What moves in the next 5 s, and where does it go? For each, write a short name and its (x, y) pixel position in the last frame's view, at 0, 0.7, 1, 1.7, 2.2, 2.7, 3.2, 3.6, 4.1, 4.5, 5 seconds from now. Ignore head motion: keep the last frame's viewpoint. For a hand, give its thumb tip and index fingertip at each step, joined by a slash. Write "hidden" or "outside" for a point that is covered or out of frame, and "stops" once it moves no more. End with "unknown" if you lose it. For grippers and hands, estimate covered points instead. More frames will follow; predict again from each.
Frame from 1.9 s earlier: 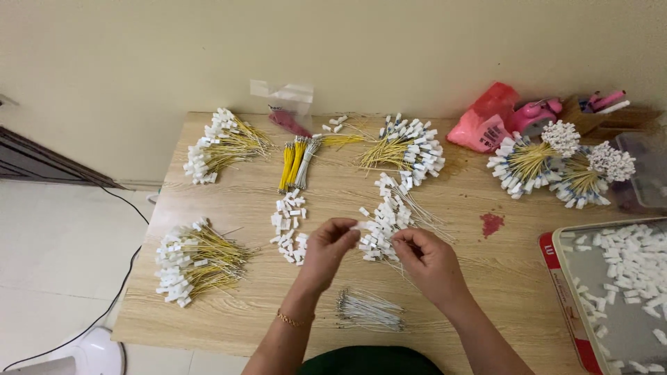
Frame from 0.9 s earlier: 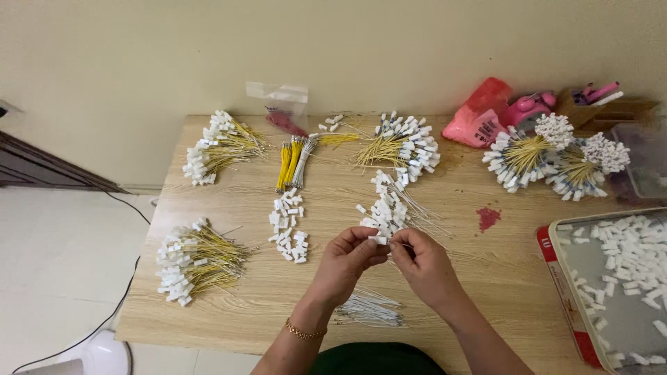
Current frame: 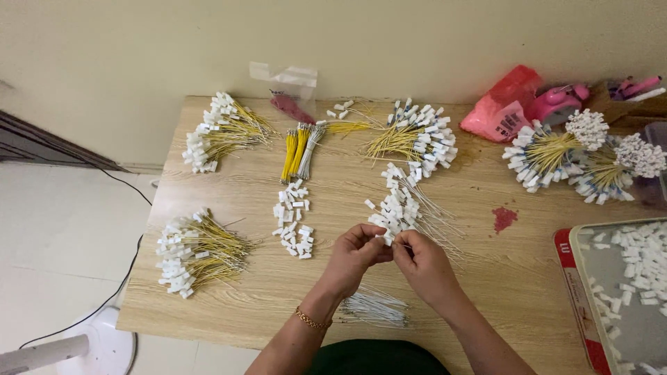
bunch of thin white wires: hidden (367, 301) (365, 304) (398, 251) (404, 243) (411, 247) (413, 251) (411, 252) (407, 249) (399, 243) (409, 234)
white wire with connector: hidden hidden hidden (333, 214) (379, 241) (373, 237) (376, 236) (379, 239) (381, 239) hidden hidden
left hand: (379, 239)/(383, 233) (303, 208)/(298, 200) (308, 209)/(308, 206) (331, 218)/(328, 218) (380, 252)/(386, 234) (372, 242)/(370, 228) (373, 241)/(374, 228) (379, 245)/(377, 232) (382, 243)/(381, 234) (372, 231)/(367, 220) (306, 215)/(296, 211)
right hand: (394, 246)/(397, 246) (378, 278)/(382, 275) (368, 313)/(375, 297) (396, 258)/(392, 244) (399, 247)/(393, 247) (396, 252)/(397, 251) (399, 255)/(400, 255) (398, 256)/(402, 251) (397, 254)/(401, 252) (392, 245)/(393, 241) (408, 238)/(406, 234)

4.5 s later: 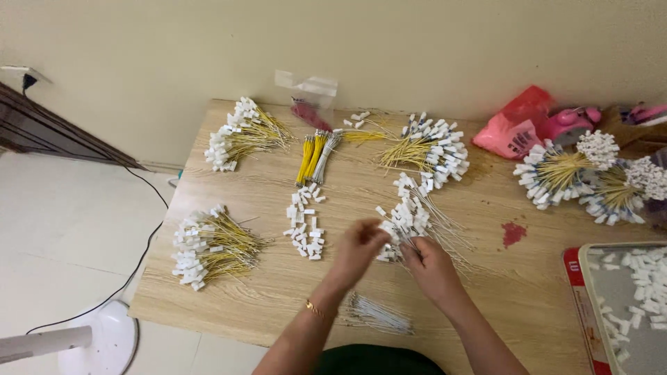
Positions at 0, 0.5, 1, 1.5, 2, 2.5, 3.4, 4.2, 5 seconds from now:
bunch of thin white wires: (411, 247) (420, 240) (438, 227) (429, 243) (433, 248) (428, 248) (419, 243) (429, 233) (428, 249)
left hand: (384, 235)/(380, 223) (318, 216)/(309, 212) (347, 211)/(339, 212) (396, 234)/(398, 226) (387, 229)/(389, 218) (394, 233)/(396, 225) (394, 236)/(396, 230) (323, 206)/(324, 204) (397, 238)/(402, 238)
right hand: (404, 249)/(404, 245) (419, 244)/(417, 241) (433, 237)/(430, 235) (415, 248)/(412, 242) (419, 250)/(416, 239) (417, 252)/(419, 242) (411, 249)/(418, 240) (424, 241)/(421, 229) (413, 253)/(414, 249)

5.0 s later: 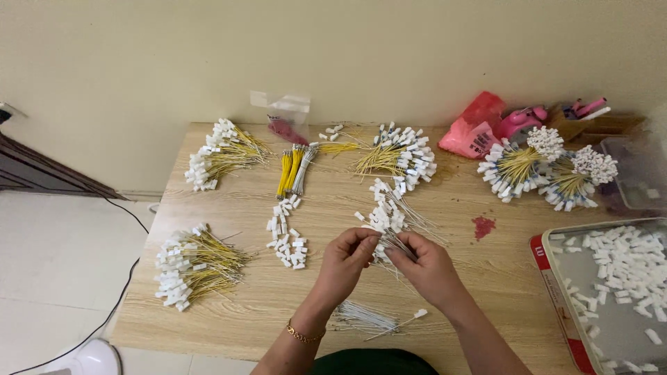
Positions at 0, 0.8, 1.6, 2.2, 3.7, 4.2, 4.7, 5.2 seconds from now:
left hand: (374, 240)/(378, 239) (378, 243)/(383, 245) (366, 241)/(374, 238) (374, 244)/(379, 243) (316, 244)/(311, 241) (365, 250)/(368, 245) (370, 253)/(376, 251) (372, 254)/(376, 252)

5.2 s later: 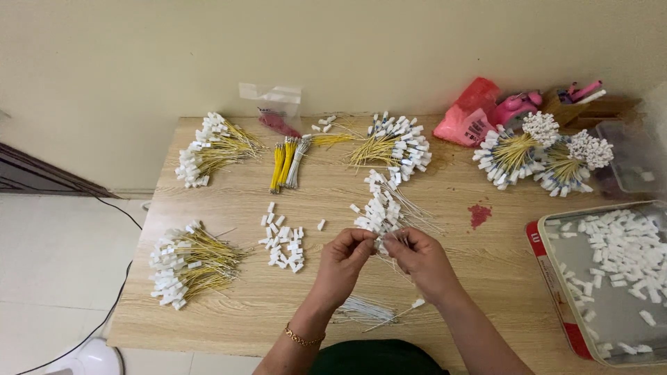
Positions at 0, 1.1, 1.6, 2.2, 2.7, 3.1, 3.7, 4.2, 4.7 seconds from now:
bunch of thin white wires: (399, 241) (402, 245) (399, 246) (389, 249) (394, 235) (407, 229) (406, 242) (407, 247) (402, 251)
left hand: (370, 242)/(374, 240) (363, 241)/(364, 230) (367, 243)/(364, 232) (366, 244)/(369, 239) (360, 232)/(359, 224) (321, 238)/(321, 229) (369, 240)/(371, 236) (365, 239)/(367, 227) (369, 243)/(372, 233)
right hand: (387, 244)/(386, 247) (388, 249)/(387, 246) (385, 250)/(383, 246) (380, 252)/(381, 246) (387, 237)/(383, 238) (401, 228)/(404, 225) (393, 245)/(390, 243) (393, 248)/(395, 243) (390, 254)/(393, 244)

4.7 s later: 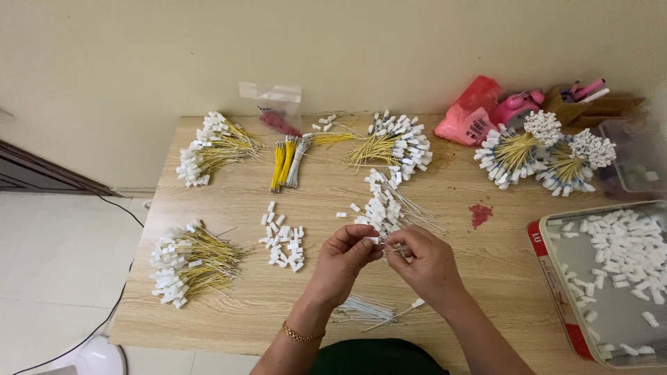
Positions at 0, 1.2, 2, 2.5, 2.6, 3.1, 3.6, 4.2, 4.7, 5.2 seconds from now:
left hand: (367, 242)/(370, 231) (355, 234)/(354, 227) (305, 238)/(299, 234) (362, 236)/(368, 231) (367, 238)/(373, 234) (360, 236)/(368, 234) (360, 234)/(371, 239) (359, 235)/(366, 241) (294, 241)/(291, 239) (362, 232)/(367, 231)
right hand: (387, 252)/(391, 242) (388, 241)/(383, 239) (392, 243)/(389, 240) (387, 248)/(385, 245) (386, 249)/(385, 246) (388, 247)/(387, 244) (384, 250)/(386, 249) (377, 243)/(382, 248) (396, 235)/(390, 228) (394, 241)/(392, 239)

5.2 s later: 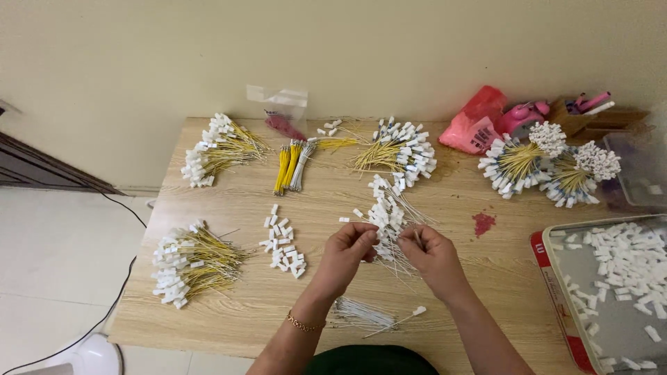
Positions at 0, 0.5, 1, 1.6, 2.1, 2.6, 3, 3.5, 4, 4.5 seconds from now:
bunch of thin white wires: (414, 239) (406, 245) (407, 246) (403, 247) (395, 249) (399, 243) (402, 240) (404, 244) stops
white plastic connector: (376, 232) (381, 236) (385, 237) (382, 238) (383, 244) hidden hidden hidden hidden hidden
left hand: (372, 233)/(376, 231) (372, 233)/(381, 235) (374, 233)/(381, 236) (372, 232)/(378, 237) (376, 240)/(381, 246) (283, 214)/(271, 209) (293, 217)/(288, 213) (376, 236)/(382, 232) (371, 240)/(377, 235) (367, 241)/(374, 234)
right hand: (402, 242)/(401, 240) (397, 249)/(398, 244) (397, 248)/(401, 242) (392, 249)/(393, 243) (387, 250)/(391, 249) (396, 241)/(393, 239) (394, 242)/(395, 241) (393, 248)/(392, 247) stops

